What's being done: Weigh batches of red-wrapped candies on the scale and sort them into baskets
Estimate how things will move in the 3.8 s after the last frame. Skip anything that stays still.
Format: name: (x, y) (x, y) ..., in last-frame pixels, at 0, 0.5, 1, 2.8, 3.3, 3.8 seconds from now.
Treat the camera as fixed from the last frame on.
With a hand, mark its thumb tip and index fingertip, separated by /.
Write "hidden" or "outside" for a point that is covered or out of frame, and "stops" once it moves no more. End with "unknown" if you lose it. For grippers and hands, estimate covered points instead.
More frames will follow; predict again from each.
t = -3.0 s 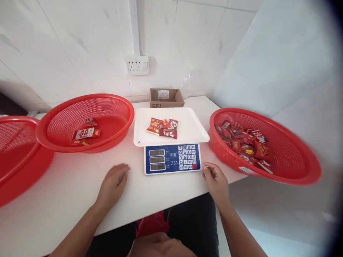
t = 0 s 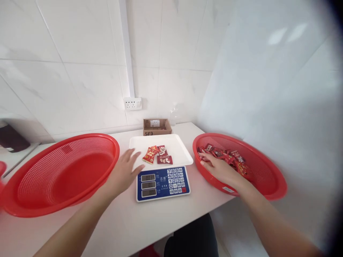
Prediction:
orange-red candy with gold edges: (150, 155) (150, 155) (77, 162) stops
left hand: (143, 163)/(140, 152) (160, 159)/(158, 143) unknown
right hand: (202, 161)/(198, 154) (198, 169)/(196, 157) (198, 168)/(195, 157) (224, 178)/(221, 157) unknown

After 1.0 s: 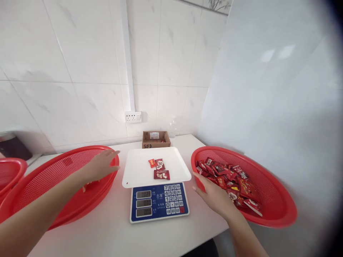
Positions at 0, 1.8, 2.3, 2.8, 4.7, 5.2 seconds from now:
large red snack packet: hidden hidden hidden (196, 153) (159, 162) (159, 162)
red and white patterned candy: hidden hidden hidden hidden (208, 149) (149, 165)
orange-red and white candy: hidden hidden hidden hidden (215, 149) (157, 171)
right hand: (196, 185)/(194, 173) (226, 196)/(222, 173) unknown

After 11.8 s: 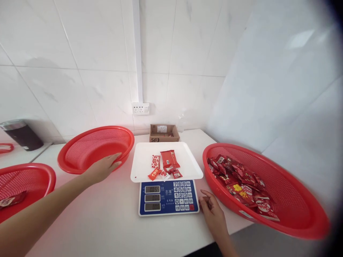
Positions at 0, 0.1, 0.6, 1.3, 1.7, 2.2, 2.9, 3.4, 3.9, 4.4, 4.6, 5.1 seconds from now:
large red snack packet: (169, 159) (169, 159) (169, 159) (169, 159) (169, 159) (169, 159) (168, 158) (166, 156) (165, 157) (163, 156) (167, 159) (167, 157)
red and white patterned candy: (155, 161) (155, 161) (155, 161) (155, 161) (155, 161) (158, 163) (152, 160) (158, 169) (160, 174) (155, 175) (148, 172) (139, 172)
orange-red and white candy: (154, 173) (154, 173) (158, 168) (157, 168) (119, 144) (112, 161) stops
bunch of small red candies: (174, 172) (174, 172) (174, 172) (174, 172) (174, 172) (175, 171) (172, 167) (163, 165) (162, 169) (157, 172) (151, 171) (143, 172)
left hand: (125, 159)/(125, 152) (134, 160)/(134, 151) (160, 170)/(163, 161) (160, 168)/(158, 165) (122, 143)/(120, 142) (158, 165)/(160, 158) (153, 165)/(158, 157) (163, 170)/(165, 158) (158, 159)/(164, 161) (154, 159)/(160, 162) (150, 160)/(153, 162) (143, 161)/(145, 162)
right hand: (201, 197)/(200, 191) (201, 197)/(199, 191) (201, 197)/(200, 192) (201, 197)/(199, 192) (201, 197)/(199, 192) (182, 175)/(179, 168) (171, 171)/(166, 166) (163, 165)/(160, 162) (160, 159)/(159, 153) (162, 156)/(158, 151) (167, 155)/(166, 148) (163, 165)/(163, 157)

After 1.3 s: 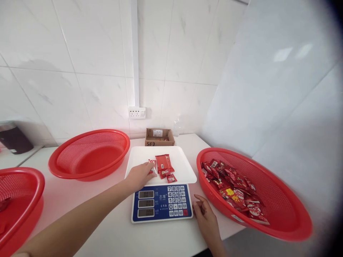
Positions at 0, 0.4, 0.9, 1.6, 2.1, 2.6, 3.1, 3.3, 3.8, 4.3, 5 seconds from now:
large red snack packet: (164, 163) (164, 163) (164, 163) (162, 162) (160, 160) (160, 161) (157, 160) (162, 164) (161, 161) (162, 159) (154, 168)
red and white patterned candy: (153, 165) (153, 165) (152, 167) (147, 164) (152, 173) (153, 178) (148, 179) (141, 176) (132, 177) (135, 176) (135, 175)
orange-red and white candy: (152, 172) (113, 147) (106, 165) stops
bunch of small red candies: (168, 176) (168, 176) (170, 175) (167, 171) (158, 169) (156, 173) (151, 177) (145, 175) (137, 176) (140, 176) (140, 172)
left hand: (154, 173)/(153, 169) (116, 147)/(114, 145) (153, 170)/(155, 162) (148, 169)/(153, 161) (157, 174)/(159, 162) (152, 163)/(159, 166) (148, 163)/(155, 166) (144, 165)/(147, 166) (137, 165)/(139, 166) (141, 164)/(143, 165) (145, 162)/(144, 164)
right hand: (194, 202)/(193, 196) (194, 202)/(193, 196) (176, 179)/(173, 172) (166, 175)/(161, 170) (157, 170)/(155, 166) (154, 163)/(153, 158) (156, 161)/(152, 155) (161, 159)/(160, 152) (157, 169)/(158, 161) (164, 160)/(162, 153) (160, 167)/(155, 164)

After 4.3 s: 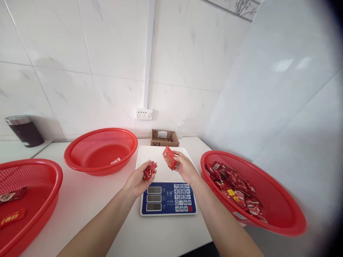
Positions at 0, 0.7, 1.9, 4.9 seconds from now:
large red snack packet: (170, 158) (164, 165) (144, 154) (121, 146)
red and white patterned candy: (150, 170) (151, 169) hidden (110, 160)
left hand: (151, 161)/(153, 162) (158, 159)/(155, 160) (142, 150)/(141, 152) (128, 182)/(128, 178)
right hand: (173, 158)/(170, 152) (172, 164)/(166, 161) (173, 172)/(170, 165) (216, 173)/(219, 171)

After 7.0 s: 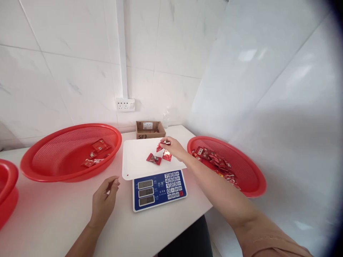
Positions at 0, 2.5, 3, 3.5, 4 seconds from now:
red candy with white lettering: (162, 145) (155, 152) (155, 152) (155, 152) hidden
handful of red and yellow candies: hidden hidden hidden (207, 149) (159, 147)
right hand: (159, 144)/(161, 142) (199, 155)/(201, 151) unknown

